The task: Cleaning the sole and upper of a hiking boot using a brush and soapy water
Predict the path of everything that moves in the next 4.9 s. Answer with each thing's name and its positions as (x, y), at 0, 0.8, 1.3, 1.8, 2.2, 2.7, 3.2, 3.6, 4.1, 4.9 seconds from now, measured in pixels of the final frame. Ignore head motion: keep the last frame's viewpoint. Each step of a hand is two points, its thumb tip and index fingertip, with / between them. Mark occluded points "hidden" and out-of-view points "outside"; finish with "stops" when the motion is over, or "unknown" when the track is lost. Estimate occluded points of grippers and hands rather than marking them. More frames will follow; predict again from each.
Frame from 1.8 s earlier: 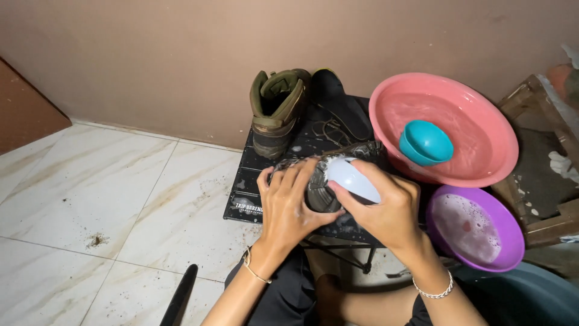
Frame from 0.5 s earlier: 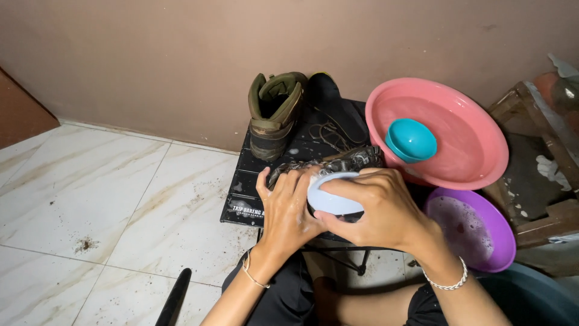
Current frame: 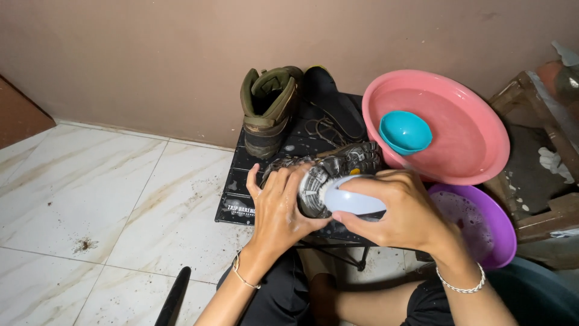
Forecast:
pale blue scrub brush: (353, 197) (364, 203) (361, 194) (370, 196) (352, 186) (393, 173) (361, 190) (356, 190) (340, 195) (363, 178)
soapy brown hiking boot: (326, 174) (332, 176) (328, 179) (330, 167) (329, 159) (336, 168) (326, 192) (322, 189) (310, 184) (324, 190)
left hand: (326, 213)/(310, 167) (326, 218)/(306, 159) (318, 226)/(298, 155) (328, 204)/(300, 155) (326, 191)/(291, 144) (333, 206)/(307, 145) (314, 228)/(322, 184) (303, 226)/(315, 185) (302, 225)/(304, 183) (300, 224)/(305, 179)
right hand: (340, 210)/(336, 199) (350, 221)/(352, 207) (347, 208)/(351, 196) (355, 206)/(364, 198) (339, 192)/(348, 180) (378, 173)/(383, 170) (345, 201)/(356, 189) (341, 200)/(352, 193) (322, 208)/(334, 191) (349, 177)/(358, 179)

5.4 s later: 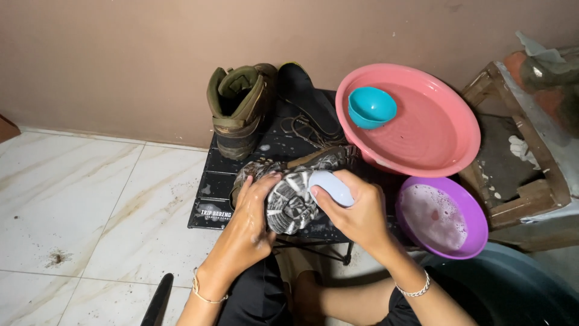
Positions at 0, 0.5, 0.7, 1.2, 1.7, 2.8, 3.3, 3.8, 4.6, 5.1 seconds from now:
pale blue scrub brush: (330, 187) (344, 171) (331, 195) (339, 175) (326, 196) (346, 163) (318, 177) (353, 169) (349, 174) (354, 185)
left hand: (268, 229)/(277, 178) (284, 228)/(279, 176) (280, 227)/(277, 174) (283, 216)/(271, 162) (275, 223)/(257, 164) (274, 230)/(263, 181) (277, 230)/(263, 181) (270, 230)/(261, 180) (273, 227)/(265, 173) (270, 233)/(271, 185)
right hand: (315, 188)/(317, 186) (331, 167)/(339, 170) (317, 197)/(322, 197) (325, 174)/(336, 174) (315, 200)/(321, 197) (333, 160)/(344, 162) (303, 182)/(313, 186) (339, 168)/(358, 176) (335, 178)/(348, 174) (341, 185)/(368, 188)

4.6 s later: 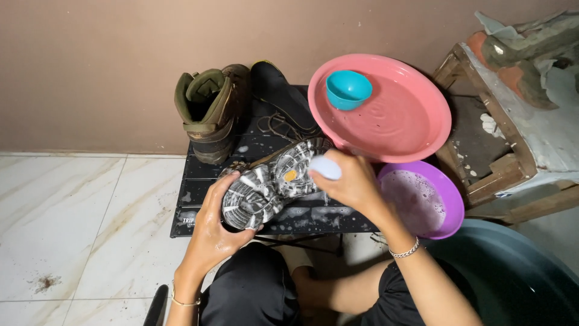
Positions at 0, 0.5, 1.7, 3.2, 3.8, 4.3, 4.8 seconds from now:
pale blue scrub brush: (325, 168) (331, 178) (320, 161) (312, 166) (318, 170) (331, 183) (366, 156)
soapy brown hiking boot: (273, 183) (275, 186) (271, 186) (254, 196) (254, 193) (253, 193) (244, 177)
left hand: (252, 228)/(238, 175) (250, 234)/(246, 187) (262, 231)/(243, 186) (244, 243)/(221, 195) (228, 241)/(209, 184) (223, 240)/(198, 182) (213, 214)/(183, 157)
right hand: (311, 173)/(324, 168) (318, 179)/(344, 180) (308, 161)/(322, 159) (298, 170)/(316, 176) (303, 174)/(320, 172) (319, 184)/(332, 183) (357, 146)/(367, 154)

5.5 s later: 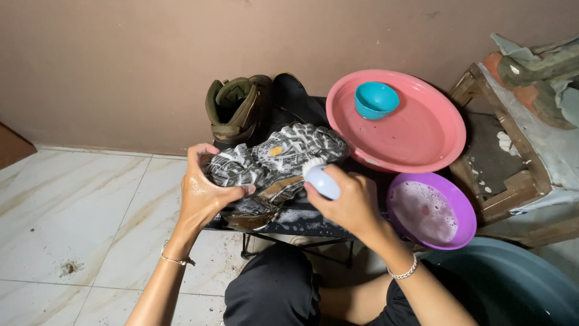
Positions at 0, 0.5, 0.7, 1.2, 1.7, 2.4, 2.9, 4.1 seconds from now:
pale blue scrub brush: (321, 179) (354, 191) (355, 205) (362, 206) stops
soapy brown hiking boot: (271, 169) (274, 176) (276, 171) (294, 172) (302, 189) (257, 188) stops
dry olive-brown hiking boot: (238, 110) (238, 110) (238, 110) (238, 110) (238, 110) (238, 110) (238, 110) (246, 197)
left hand: (251, 191)/(211, 152) (237, 169)/(222, 158) (246, 165)/(252, 174) (265, 173)/(281, 192) (312, 225)/(303, 228) (265, 194)/(260, 183) (214, 190)/(204, 180) (227, 196)/(229, 193)
right hand: (307, 185)/(324, 182) (344, 191)/(360, 187) (350, 194)/(354, 168) (346, 170)/(342, 162) (338, 149)/(325, 142) (334, 164)/(319, 140) (225, 109)/(262, 98) (288, 187)/(286, 170)

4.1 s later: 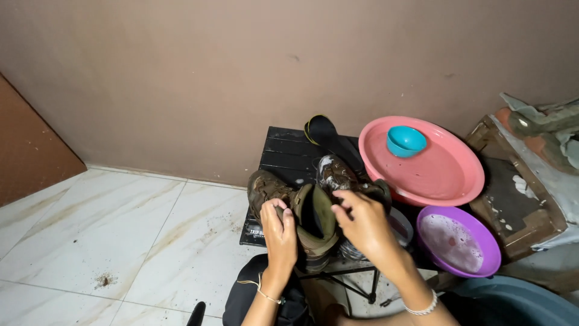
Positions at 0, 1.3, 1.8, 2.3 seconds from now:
soapy brown hiking boot: (348, 186) (276, 111) (273, 120) (278, 114)
left hand: (285, 212)/(286, 211) (283, 229)/(280, 232) unknown
right hand: (336, 208)/(334, 194) (273, 108)/(289, 102) (260, 143)/(266, 131) (273, 132)/(285, 116)

